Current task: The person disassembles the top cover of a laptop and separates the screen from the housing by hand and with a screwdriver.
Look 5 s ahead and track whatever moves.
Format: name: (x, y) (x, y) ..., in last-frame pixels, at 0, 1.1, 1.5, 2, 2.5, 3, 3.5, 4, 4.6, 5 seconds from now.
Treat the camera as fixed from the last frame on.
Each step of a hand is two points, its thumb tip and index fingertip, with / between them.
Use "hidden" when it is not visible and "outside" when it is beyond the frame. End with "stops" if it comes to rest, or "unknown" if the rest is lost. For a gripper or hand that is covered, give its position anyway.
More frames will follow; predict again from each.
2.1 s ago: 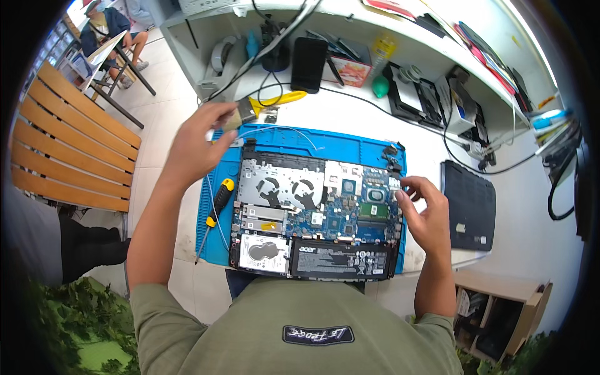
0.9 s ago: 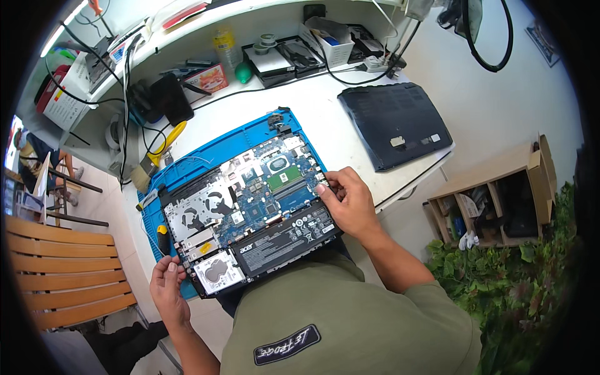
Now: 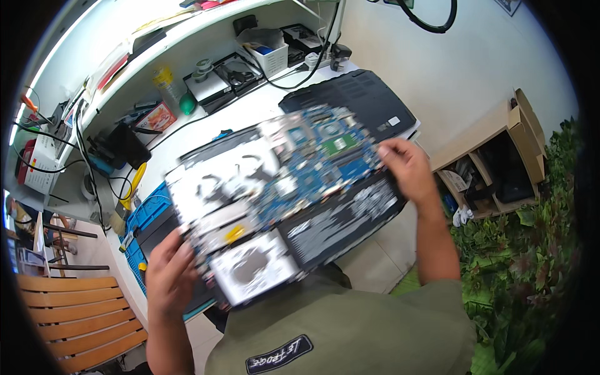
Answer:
laptop base with exposed motherboard: (283, 202) (353, 112) stops
laptop screen assembly: (167, 239) (167, 239) (167, 239) (167, 239) (167, 239) (167, 239) (167, 239) (167, 239) (193, 249) (194, 247)
thin white cable: (152, 288) (152, 288) (152, 288) (158, 286) (140, 299) (146, 306) (138, 299) (123, 299) (130, 298) (130, 298)
left hand: (187, 246)/(200, 223) (303, 145)/(290, 142) (122, 287)/(128, 292) (170, 289)/(169, 293) (151, 290)/(150, 287) (178, 306)/(173, 303) (181, 304)/(160, 290) (154, 285)/(139, 274) (149, 241)/(145, 225) (144, 239)/(142, 225)
right hand: (381, 149)/(379, 150) (412, 89)/(418, 86) (381, 167)/(380, 158) (216, 217)/(210, 210) (198, 289)/(189, 281) (190, 303)/(182, 292) (194, 294)/(172, 273) (218, 204)/(208, 182) (196, 200)/(196, 185) (203, 194)/(199, 183)

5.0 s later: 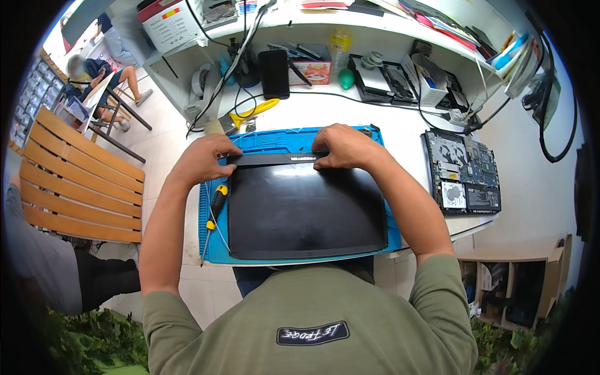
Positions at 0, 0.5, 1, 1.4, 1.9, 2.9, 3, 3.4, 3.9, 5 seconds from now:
left hand: (232, 166)/(238, 153) (236, 167)/(240, 154) (264, 166)/(266, 154) (271, 167)/(273, 154) (273, 165)/(277, 152) (280, 164)/(283, 153) (280, 164)/(283, 153) (280, 164)/(283, 151) (280, 164)/(283, 151) (294, 165)/(299, 150)

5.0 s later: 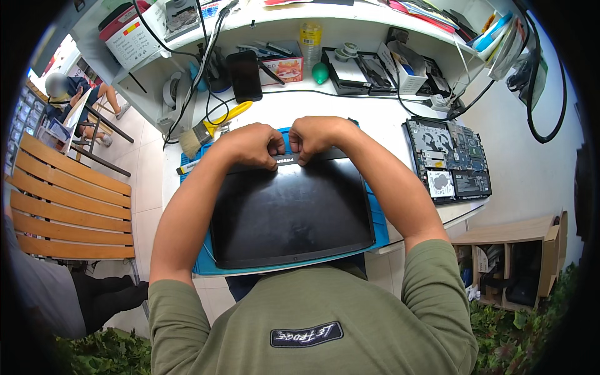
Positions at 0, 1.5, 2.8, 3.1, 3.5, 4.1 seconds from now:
left hand: (273, 169)/(277, 152) (284, 162)/(285, 155) (285, 162)/(286, 157) (287, 162)/(285, 157) (282, 163)/(282, 156) (266, 171)/(280, 149)

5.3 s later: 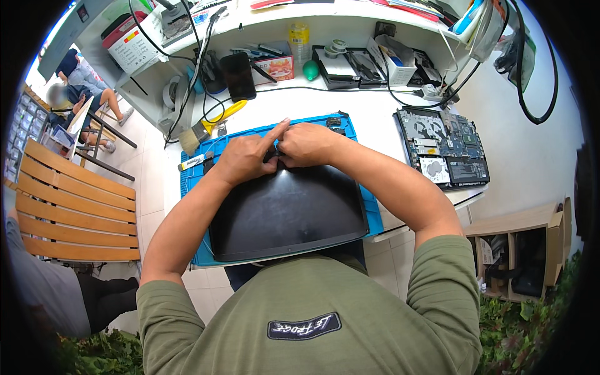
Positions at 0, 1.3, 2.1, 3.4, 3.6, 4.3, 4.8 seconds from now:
black Predator hinge cover strip: (277, 159) (268, 135) (279, 126) (255, 100) (265, 101) (317, 62) (328, 69)
left hand: (273, 160)/(289, 120) (241, 148)/(244, 130) (227, 149)/(229, 135) (194, 123)/(198, 119) (196, 122)/(200, 118) (234, 84)/(234, 78) (259, 73)/(255, 69)
right hand: (288, 158)/(291, 151) (293, 135)/(292, 132) (316, 85)/(314, 107) (360, 87)/(357, 79) (360, 85)/(359, 79) (381, 61)/(385, 61) (382, 67)/(380, 68)

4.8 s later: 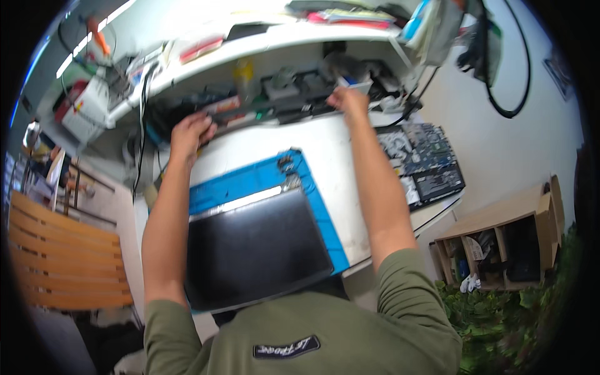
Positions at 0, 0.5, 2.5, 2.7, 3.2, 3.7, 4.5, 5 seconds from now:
laptop screen assembly: (255, 247) (255, 247) (256, 244) (257, 244) (256, 246) (253, 248) (252, 218) (258, 202)
black Predator hinge cover strip: (272, 106) (269, 106) (253, 112) stops
thin white cable: (168, 283) (168, 283) (168, 283) (168, 283) (168, 283) (168, 283) (162, 273) (182, 314)
left hand: (208, 119)/(205, 113) (216, 121)/(213, 119) (176, 215)/(178, 209) (175, 216)/(177, 209) (172, 218)/(175, 208) (166, 219)/(169, 212) (163, 216)/(164, 197) (165, 254)/(140, 225)
right hand: (335, 88)/(334, 88) (321, 100)/(324, 96) (312, 178)/(311, 169) (312, 179)/(312, 170) (315, 181)/(317, 179) (308, 177)/(308, 179) (327, 174)/(322, 169) (324, 114)/(315, 107)

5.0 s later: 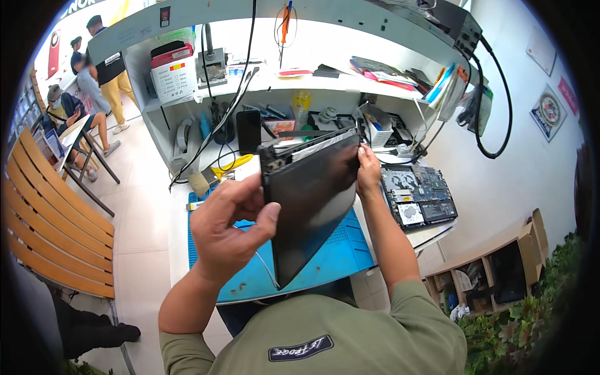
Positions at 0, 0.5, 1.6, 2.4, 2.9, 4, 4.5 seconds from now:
laptop screen assembly: (312, 202) (332, 201) (329, 192) (289, 211) (290, 216) (299, 222) (283, 168)
thin white cable: (266, 267) hidden (302, 263) (224, 261) (221, 261) (241, 262) hidden
left hand: (270, 206)/(261, 174) (327, 233)/(327, 210) (338, 225)/(326, 208) (205, 186)/(209, 183) (210, 192)/(213, 189) (226, 201)/(226, 177) (240, 126)/(233, 103)
right hand: (361, 148)/(354, 142) (349, 131)/(344, 126) (342, 127)/(336, 124) (350, 160)/(342, 159) (352, 172)/(346, 172) (348, 183)/(342, 182) (316, 188)/(310, 189)

